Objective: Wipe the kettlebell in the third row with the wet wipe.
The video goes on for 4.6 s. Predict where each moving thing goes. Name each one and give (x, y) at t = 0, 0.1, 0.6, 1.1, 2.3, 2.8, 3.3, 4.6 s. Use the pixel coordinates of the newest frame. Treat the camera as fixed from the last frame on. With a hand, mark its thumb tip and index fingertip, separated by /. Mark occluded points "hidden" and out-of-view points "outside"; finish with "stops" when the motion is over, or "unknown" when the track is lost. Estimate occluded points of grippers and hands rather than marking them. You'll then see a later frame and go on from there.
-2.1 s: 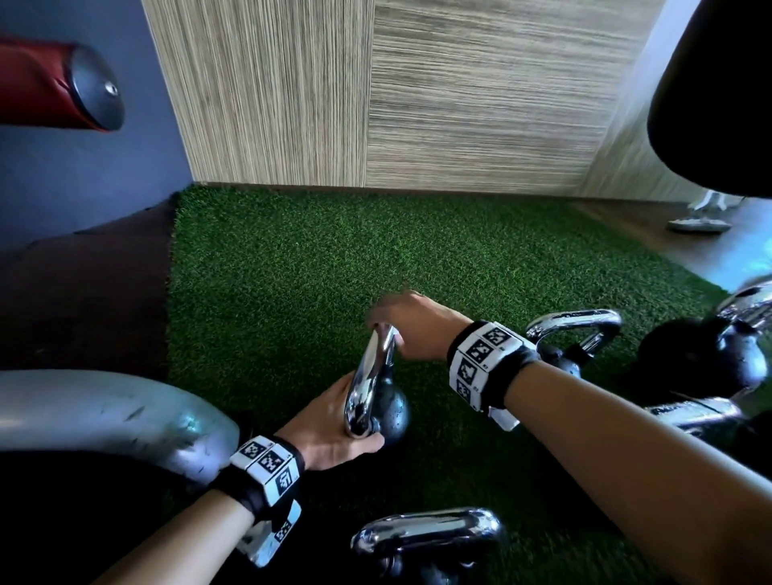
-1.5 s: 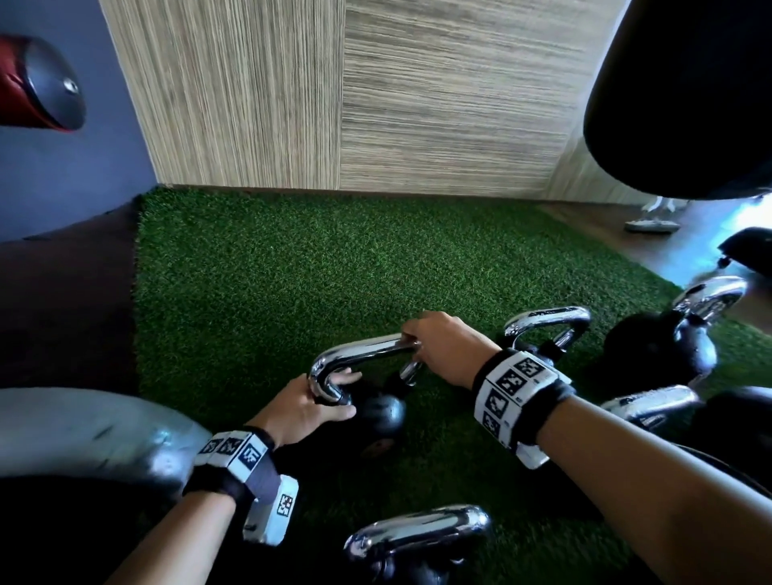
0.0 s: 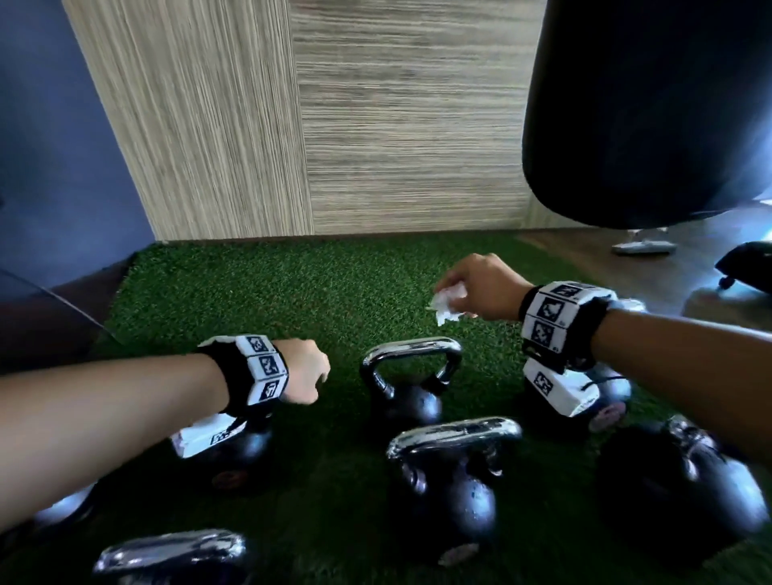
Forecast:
white wet wipe: (448, 304) (442, 310) (424, 334) (419, 347) (455, 365) (470, 378) (417, 321) (379, 347)
left hand: (308, 389)/(316, 384) (309, 383)/(313, 377) (364, 405)/(341, 382) (408, 403)/(379, 385) (409, 406)/(379, 386) (367, 411)/(360, 418) (411, 299)/(405, 313) (375, 345)/(375, 337)
right hand: (450, 304)/(436, 292) (442, 311)/(432, 299) (433, 328)/(420, 317) (427, 337)/(424, 335) (467, 376)/(456, 372) (481, 376)/(470, 375) (418, 315)/(422, 305) (422, 392)/(435, 386)

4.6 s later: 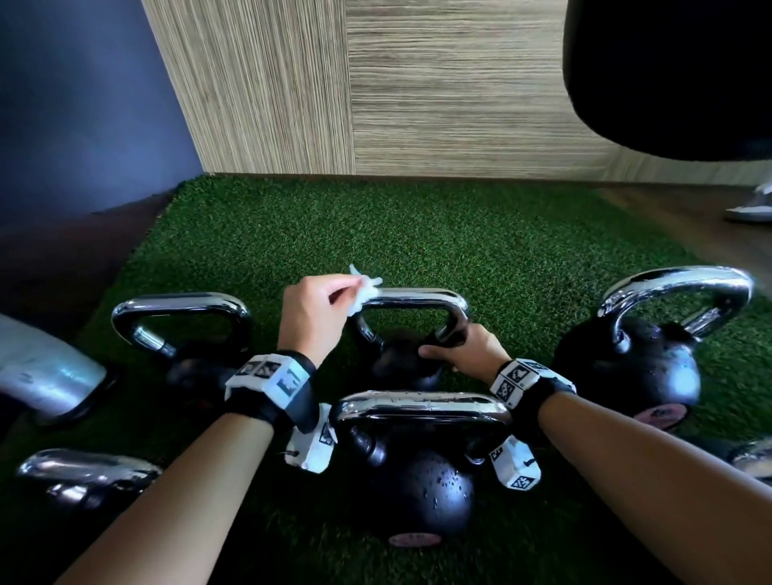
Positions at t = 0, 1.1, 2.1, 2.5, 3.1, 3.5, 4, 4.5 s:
white wet wipe: (363, 291) (350, 353) (400, 282) (398, 290) (397, 322) (397, 361) (383, 360) (389, 246)
left hand: (358, 287)/(360, 279) (361, 337)/(342, 358) (398, 283)/(395, 278) (393, 291)/(397, 280) (391, 327)/(395, 318) (394, 364)/(398, 350) (389, 362)/(392, 341) (387, 243)/(389, 250)
right hand: (418, 351)/(439, 347) (428, 366)/(432, 345) (416, 354)/(414, 333) (417, 355)/(416, 334) (416, 355)/(411, 335) (416, 357)/(412, 338) (421, 353)/(417, 342) (401, 266)/(395, 234)

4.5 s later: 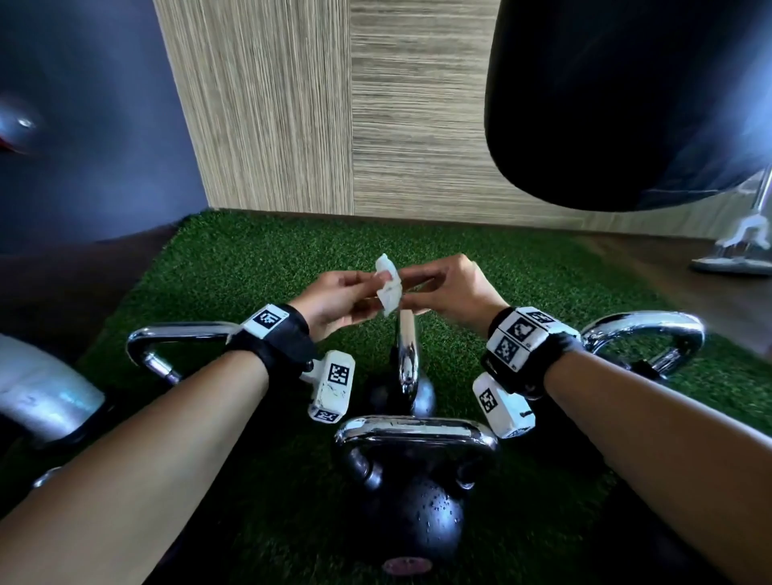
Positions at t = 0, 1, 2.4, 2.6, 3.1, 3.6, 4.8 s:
white wet wipe: (388, 285) (419, 344) (415, 307) (410, 322) (406, 361) (400, 369) (412, 335)
left hand: (387, 282)/(388, 289) (423, 419)/(410, 361) (419, 411)/(409, 391) (416, 405)/(406, 391) (411, 397)/(417, 364) (408, 417)/(407, 383) (405, 423)/(402, 371)
right hand: (400, 303)/(394, 275) (416, 355)/(418, 345) (419, 316)/(418, 307) (418, 328)/(419, 319) (412, 362)/(416, 352) (401, 370)/(395, 366) (411, 342)/(406, 338)

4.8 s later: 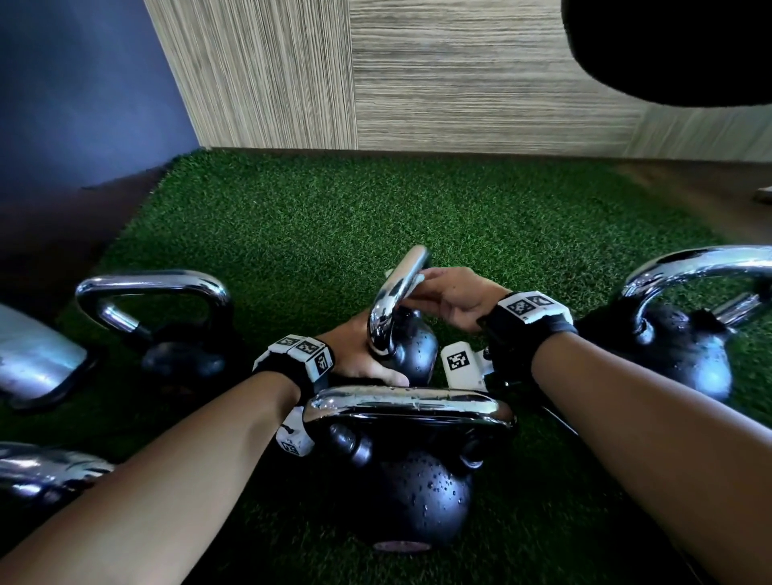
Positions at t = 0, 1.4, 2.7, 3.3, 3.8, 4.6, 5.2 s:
small black kettlebell with chrome handle: (402, 326) (391, 328) (384, 335) stops
white wet wipe: (414, 282) (432, 259) (459, 291) (427, 399) (433, 425) (523, 426) (496, 457)
left hand: (406, 383)/(404, 323) (403, 298)/(380, 295) (320, 298)/(357, 261) (366, 529)/(371, 433) (379, 519)/(373, 410) (376, 521)/(372, 409) (371, 522)/(367, 442)
right hand: (412, 291)/(406, 286) (436, 243)/(428, 236) (458, 285)/(449, 254) (441, 384)/(432, 364) (476, 415)/(457, 417) (536, 445)/(513, 422) (517, 465)/(506, 444)

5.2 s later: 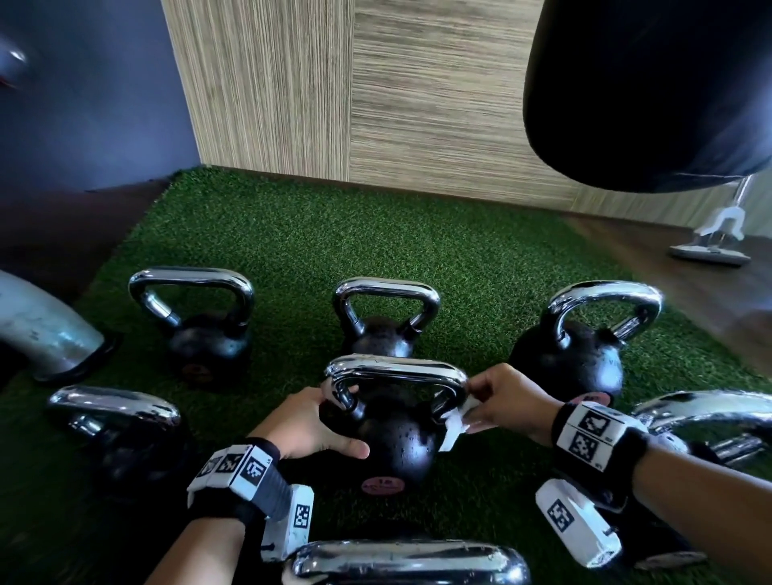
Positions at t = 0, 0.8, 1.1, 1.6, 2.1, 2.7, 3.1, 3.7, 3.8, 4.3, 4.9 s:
white wet wipe: (455, 421) (384, 315) (388, 318) (400, 363) (363, 368) (327, 412) (331, 409) (379, 362) (381, 360) (382, 354) (382, 391)
left hand: (363, 459)/(360, 409) (368, 287)/(385, 300) (379, 305)/(390, 300) (397, 354)/(410, 352) (348, 368)/(366, 347) (322, 401)/(334, 389) (337, 401)/(341, 395) (387, 364)/(387, 359) (381, 370)/(380, 361) (385, 345)/(382, 339) (387, 387)/(386, 376)
right hand: (469, 426)/(462, 411) (390, 319)/(392, 270) (389, 329)/(405, 246) (444, 450)/(437, 414) (416, 437)/(419, 405) (418, 438)/(423, 408) (439, 457)/(441, 430) (417, 430)/(414, 417) (405, 427)/(408, 394) (403, 423)/(402, 388) (404, 424)/(404, 388)

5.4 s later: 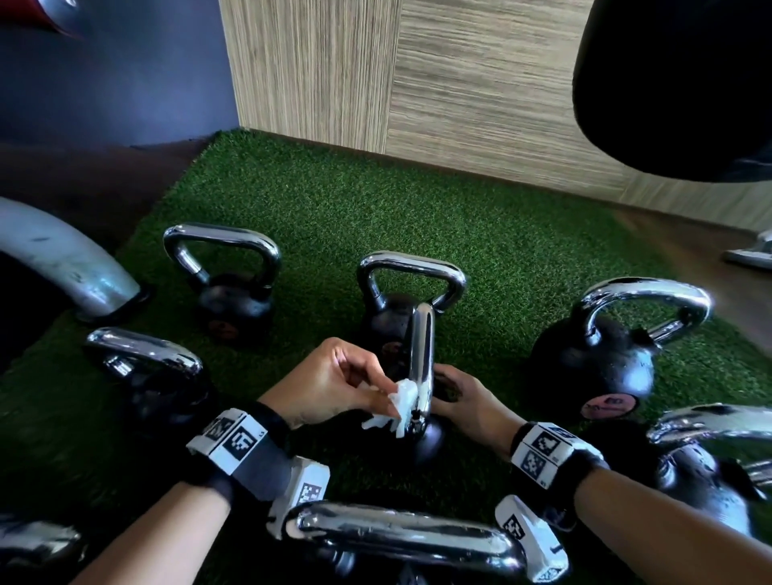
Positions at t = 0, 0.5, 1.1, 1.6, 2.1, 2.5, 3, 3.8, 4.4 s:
black kettlebell with chrome handle and pink label: (410, 393) (411, 395) (414, 395) (414, 395) (409, 396) (416, 393) (414, 391) (408, 381) (402, 376)
white wet wipe: (397, 408) (386, 433) (381, 349) (398, 304) (446, 332) (430, 347) (436, 337) (417, 333) (397, 367)
left hand: (395, 416)/(393, 400) (392, 435)/(388, 423) (384, 336)/(372, 316) (401, 288)/(406, 285) (376, 461)/(398, 360) (427, 458)/(438, 361) (409, 454)/(421, 369) (405, 430)/(416, 357) (403, 419)/(408, 375)
right hand: (413, 399)/(419, 367) (415, 402)/(420, 369) (448, 353)/(450, 337) (405, 301)/(409, 267) (443, 331)/(451, 321) (420, 353)/(431, 366) (431, 339)/(450, 354) (423, 333)/(422, 323) (399, 371)/(406, 367)

